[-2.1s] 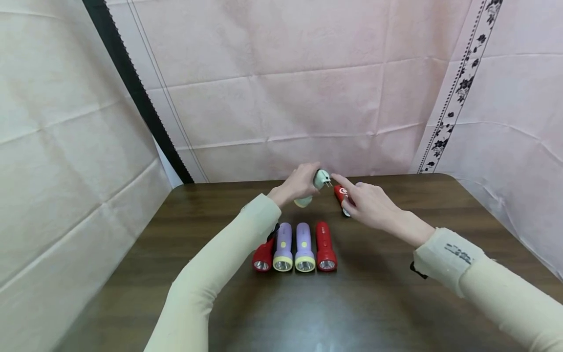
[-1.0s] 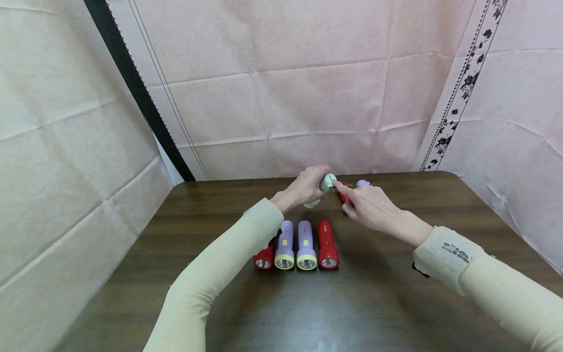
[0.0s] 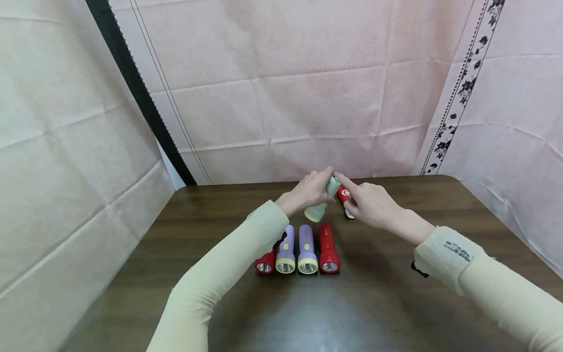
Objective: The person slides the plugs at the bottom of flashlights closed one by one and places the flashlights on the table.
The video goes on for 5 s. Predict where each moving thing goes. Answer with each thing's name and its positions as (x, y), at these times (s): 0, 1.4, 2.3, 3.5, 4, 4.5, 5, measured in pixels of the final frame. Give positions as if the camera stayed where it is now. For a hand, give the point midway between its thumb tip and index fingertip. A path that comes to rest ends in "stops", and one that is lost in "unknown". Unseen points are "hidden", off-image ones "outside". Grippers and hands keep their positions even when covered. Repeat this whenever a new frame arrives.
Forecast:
mint green flashlight: (323, 199) (349, 249) stops
red flashlight with white rim: (346, 200) (346, 200) (352, 203) (332, 182) stops
left hand: (333, 190) (352, 231) (344, 186) (333, 177) (328, 175) (328, 179) (330, 179)
right hand: (340, 186) (348, 181) (358, 180) (365, 181) (353, 183) (345, 189) (344, 188)

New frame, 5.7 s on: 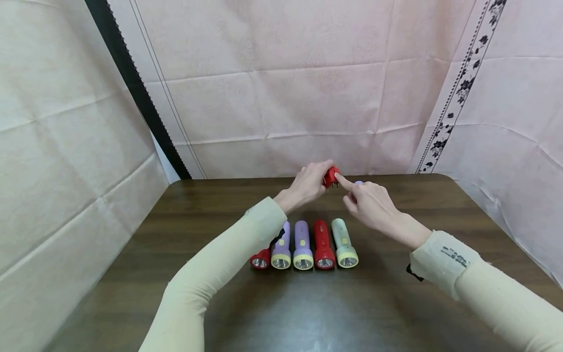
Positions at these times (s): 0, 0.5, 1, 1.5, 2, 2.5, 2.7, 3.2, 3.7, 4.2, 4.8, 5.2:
red flashlight with white rim: (325, 182) (328, 184) (329, 190) (359, 224) (365, 241) (364, 244) (363, 240) stops
purple flashlight with yellow rim: (359, 184) (359, 184) (359, 184) (359, 184) (359, 184) (359, 184) (359, 184) (385, 195) (380, 189) (360, 176) (351, 180) (350, 185)
left hand: (327, 180) (328, 182) (340, 178) (363, 208) (366, 224) (370, 225) (375, 214) (371, 182) (367, 187) (356, 175) (347, 181) (349, 185)
right hand: (339, 184) (341, 181) (353, 167) (358, 169) (362, 171) (365, 171) (371, 169) (382, 179) (389, 182) (376, 177) (358, 185) (357, 186)

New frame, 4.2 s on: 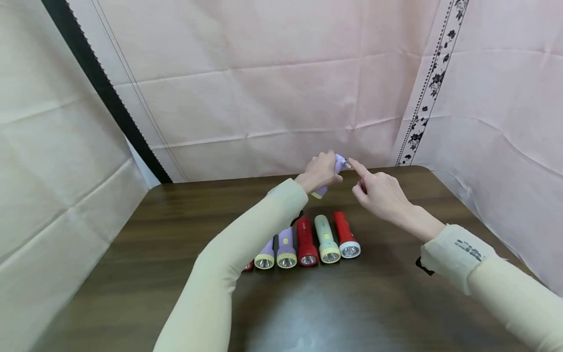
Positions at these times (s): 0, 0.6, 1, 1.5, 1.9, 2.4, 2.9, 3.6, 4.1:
purple flashlight with yellow rim: (329, 176) (321, 180) (320, 185) (315, 190) (265, 195) (227, 234) (225, 245) (223, 245) hidden
left hand: (335, 171) (327, 178) (329, 182) (323, 182) (278, 179) (241, 212) (238, 226) (236, 218) unknown
right hand: (354, 173) (337, 181) (336, 183) (332, 178) (332, 175) (330, 183) (330, 189) (322, 189) unknown

